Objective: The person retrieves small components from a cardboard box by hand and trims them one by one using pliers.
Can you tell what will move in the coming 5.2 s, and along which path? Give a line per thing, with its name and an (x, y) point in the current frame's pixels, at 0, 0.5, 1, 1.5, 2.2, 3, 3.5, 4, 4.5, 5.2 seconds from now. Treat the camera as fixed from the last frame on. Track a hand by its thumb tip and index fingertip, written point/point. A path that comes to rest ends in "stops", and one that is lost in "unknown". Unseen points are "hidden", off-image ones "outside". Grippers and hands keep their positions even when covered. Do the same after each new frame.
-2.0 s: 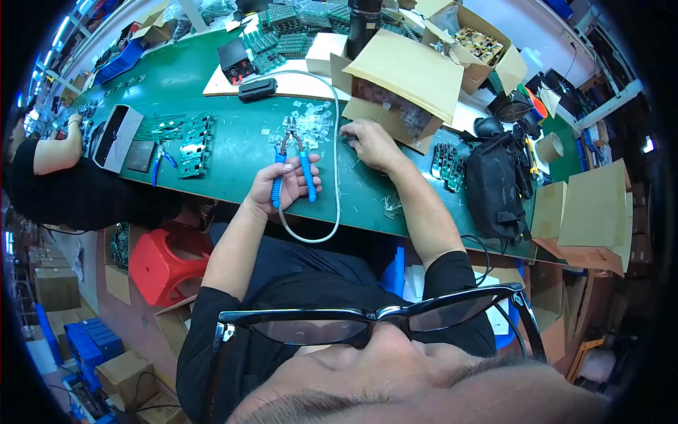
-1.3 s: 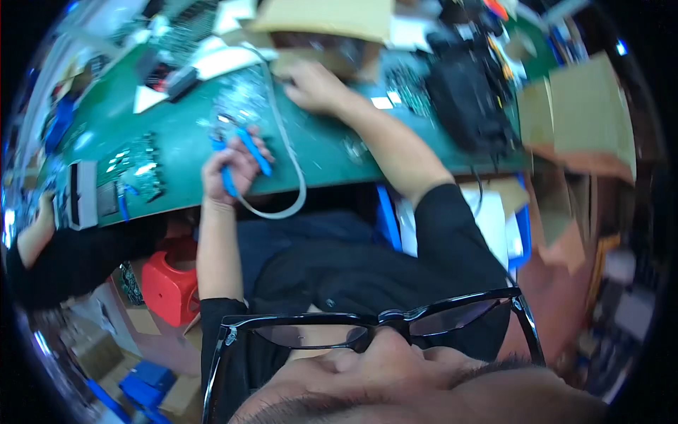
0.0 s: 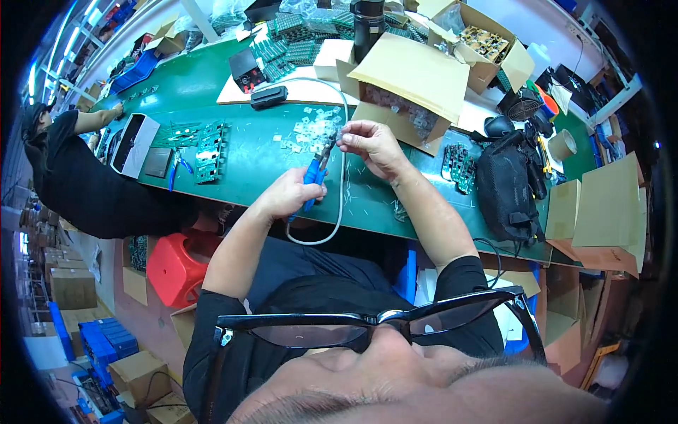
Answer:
left hand: (321, 190)/(326, 179) (322, 192)/(318, 186) (321, 190)/(313, 190) (308, 178)/(329, 172) (303, 175)/(333, 170) (320, 180)/(336, 175) (316, 183)/(332, 177) (326, 193)/(332, 182) (327, 192)/(328, 184) (327, 189)/(324, 189)
right hand: (345, 137)/(343, 132) (345, 138)/(343, 135) (344, 140)/(344, 138) (346, 139)/(345, 135) (393, 119)/(392, 104) (355, 130)/(353, 123) (388, 106)/(390, 103) (347, 137)/(344, 130) (348, 138)/(346, 133) (346, 140)/(345, 136)

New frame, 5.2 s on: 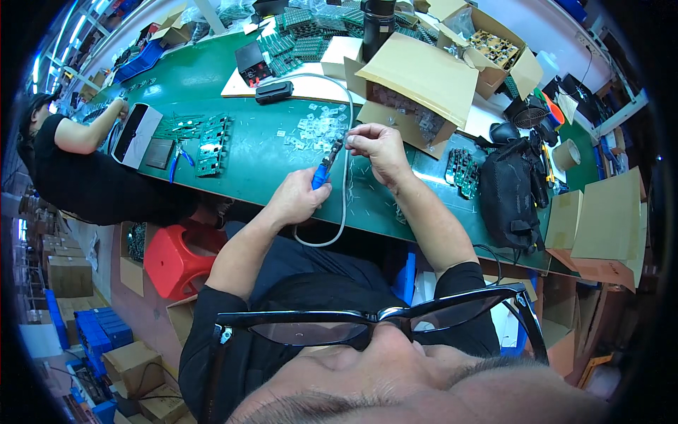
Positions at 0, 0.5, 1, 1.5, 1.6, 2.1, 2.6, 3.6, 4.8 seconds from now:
blue-handled cutting pliers: (323, 170) (302, 156) (310, 157) (309, 158) (310, 158) (331, 165) (336, 165) (309, 155) (334, 160)
small clear plastic component: hidden hidden hidden (361, 122) (358, 123) (349, 133) (353, 130) stops
left hand: (329, 187)/(326, 188) (297, 164)/(326, 156) (306, 170)/(335, 163) (306, 169)/(334, 162) (307, 170)/(333, 163) (337, 189)/(346, 174) (342, 186)/(348, 177) (305, 162)/(334, 157) (338, 183)/(327, 182)
right hand: (350, 138)/(349, 134) (344, 141)/(341, 128) (394, 124)/(391, 113) (372, 120)/(368, 114) (365, 124)/(364, 118) (355, 133)/(355, 122) (360, 131)/(361, 122) (358, 133)/(360, 125) (361, 127)/(365, 119)

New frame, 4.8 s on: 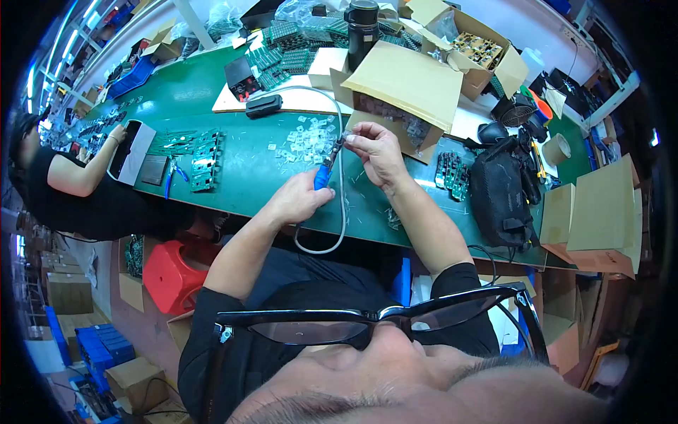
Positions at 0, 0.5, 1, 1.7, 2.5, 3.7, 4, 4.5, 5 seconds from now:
blue-handled cutting pliers: (325, 171) (322, 171) (321, 172) (304, 165) (304, 167) (317, 173) (317, 172) (308, 171) (302, 167)
left hand: (330, 192)/(319, 192) (326, 193)/(319, 191) (329, 189)/(322, 190) (300, 177)/(329, 169) (298, 177)/(328, 170) (324, 197)/(323, 188) (324, 196)/(321, 191) (316, 187)/(324, 179) (300, 180)/(327, 170)
right hand: (350, 137)/(353, 129) (348, 139)/(351, 130) (346, 142)/(348, 132) (344, 141)/(342, 128) (387, 128)/(388, 117) (344, 137)/(342, 133) (342, 139)/(341, 136) (343, 141)/(342, 138) (344, 148)/(339, 126)

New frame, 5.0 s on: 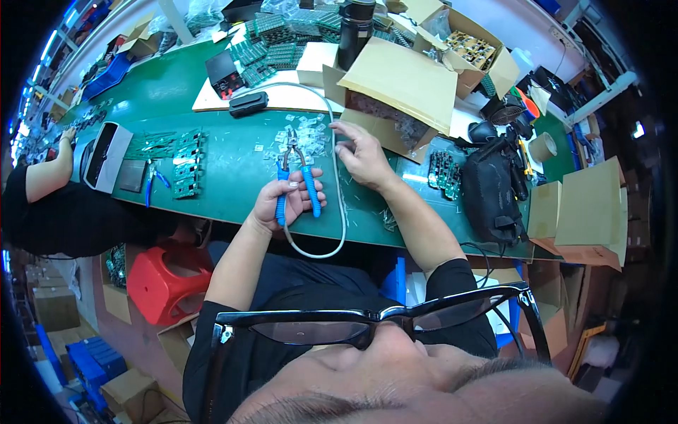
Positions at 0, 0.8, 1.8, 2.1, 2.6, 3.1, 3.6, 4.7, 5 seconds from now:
blue-handled cutting pliers: (295, 170) (296, 168) (316, 171) (311, 172) (317, 171) (320, 172) (323, 173) (302, 169) (302, 167)
left hand: (293, 183)/(320, 172) (293, 181)/(320, 171) (324, 199)/(331, 181) (319, 197)/(328, 179) (325, 198)/(331, 181) (327, 198)/(333, 182) (333, 197)/(335, 185) (299, 180)/(325, 170) (299, 182)/(324, 170)
right hand: (337, 148)/(332, 125) (371, 117)/(372, 106) (343, 135)/(339, 123) (342, 135)/(338, 127) (345, 134)/(344, 125) (342, 135)/(340, 132) (340, 137)/(339, 133) (344, 139)/(341, 129) (367, 133)/(361, 117)

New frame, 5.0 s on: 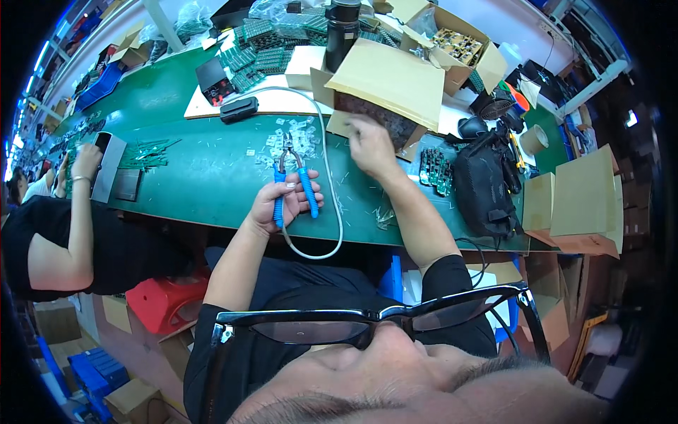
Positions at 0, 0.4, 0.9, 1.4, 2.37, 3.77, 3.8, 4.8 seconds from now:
blue-handled cutting pliers: (291, 171) (291, 172) (306, 172) (310, 175) (291, 173) stops
left hand: (290, 186)/(314, 173) (291, 185)/(314, 175) (311, 189)/(322, 182) (320, 197)/(321, 185) (287, 184)/(315, 176) (291, 186)/(317, 178) (291, 186)/(317, 178) (298, 192)/(317, 180)
right hand: (354, 134)/(347, 119) (362, 130)/(359, 120) (331, 140)/(328, 128) (329, 141)/(329, 129) (333, 142)/(335, 131) (371, 126)/(366, 109) (370, 124)/(365, 108) (334, 138)/(332, 131)

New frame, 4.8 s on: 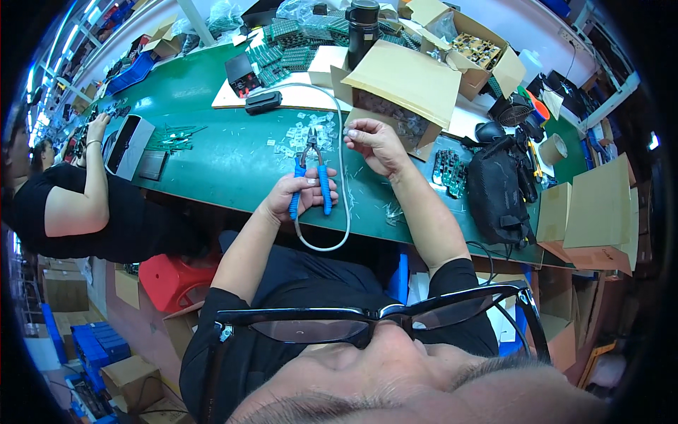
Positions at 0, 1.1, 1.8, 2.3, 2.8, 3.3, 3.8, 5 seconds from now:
blue-handled cutting pliers: (311, 166) (323, 169) (324, 169) (326, 171) (330, 172) (324, 168) (319, 167) (337, 165)
left hand: (312, 181)/(333, 172) (327, 189)/(341, 180) (328, 189)/(342, 180) (332, 192)/(343, 180) (337, 189)/(344, 183) (331, 181)/(339, 178) (324, 183)/(337, 174) (346, 184)/(344, 186)

